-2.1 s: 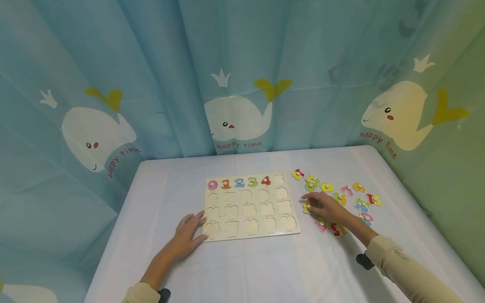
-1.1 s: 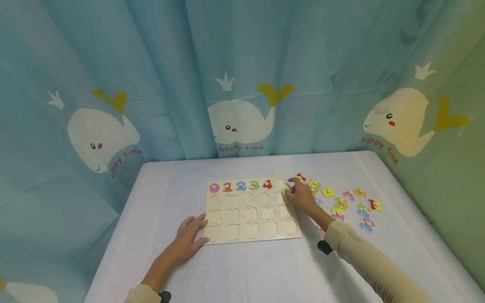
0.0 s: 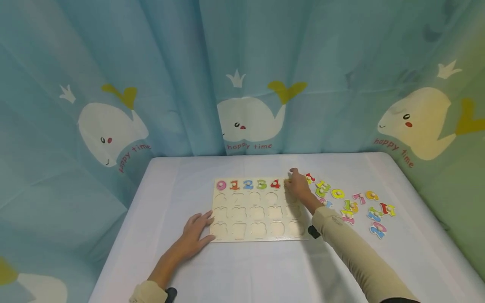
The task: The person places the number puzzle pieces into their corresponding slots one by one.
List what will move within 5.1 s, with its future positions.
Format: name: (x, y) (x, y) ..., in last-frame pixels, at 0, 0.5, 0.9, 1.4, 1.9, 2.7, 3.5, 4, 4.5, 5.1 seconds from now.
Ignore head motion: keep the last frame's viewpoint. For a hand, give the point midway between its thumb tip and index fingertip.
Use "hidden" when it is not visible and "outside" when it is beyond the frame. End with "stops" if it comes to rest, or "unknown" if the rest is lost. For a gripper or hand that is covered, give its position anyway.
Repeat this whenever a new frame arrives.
right hand: (289, 176) (288, 177) (293, 175) (318, 168) (340, 169) (351, 179) (365, 186) (375, 192) (382, 190) (343, 185)

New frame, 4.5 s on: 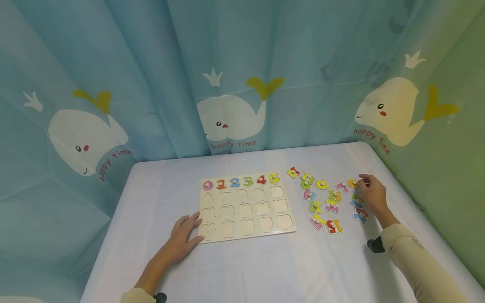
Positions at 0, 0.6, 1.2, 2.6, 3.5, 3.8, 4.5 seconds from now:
orange number 6 puzzle piece: (352, 183) (352, 183) (352, 183) (353, 184) (293, 178) (272, 186) (236, 200)
right hand: (362, 179) (326, 177) (306, 181) (358, 181) (292, 176) (271, 182) (233, 196)

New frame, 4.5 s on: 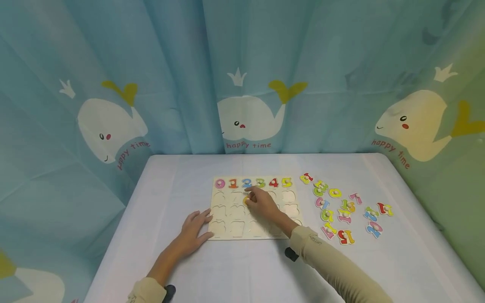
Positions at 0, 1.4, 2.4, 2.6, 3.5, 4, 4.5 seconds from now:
orange number 6 puzzle piece: (247, 200) (218, 197) stops
right hand: (245, 196) (218, 197) (231, 185) (238, 186) (294, 182) (316, 184) (339, 188)

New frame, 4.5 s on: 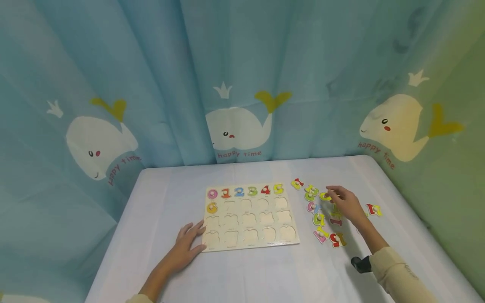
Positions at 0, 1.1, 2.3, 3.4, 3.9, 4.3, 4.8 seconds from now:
right hand: (329, 191) (340, 194) (337, 196) (338, 199) (341, 198) (354, 197) (353, 195)

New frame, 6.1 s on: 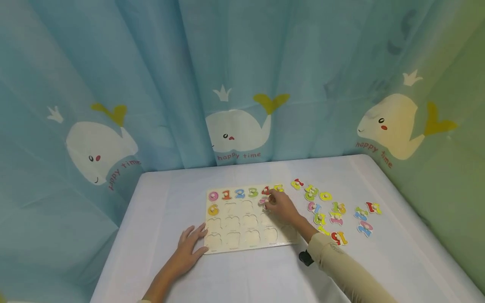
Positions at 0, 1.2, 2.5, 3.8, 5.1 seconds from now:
pink number 7 puzzle piece: (263, 203) (230, 206) stops
yellow number 8 puzzle piece: (326, 196) (326, 196) (326, 196) (325, 195) (255, 207)
right hand: (265, 200) (229, 202) (264, 196) (326, 192) (254, 203)

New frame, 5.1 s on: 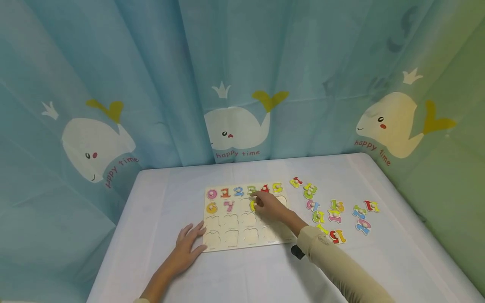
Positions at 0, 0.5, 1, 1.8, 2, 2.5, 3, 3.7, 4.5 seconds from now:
yellow number 8 puzzle piece: (254, 205) (244, 204) stops
right hand: (252, 201) (243, 201) (243, 200) (243, 201) (242, 201) (243, 200) (259, 192) (318, 180) (334, 194)

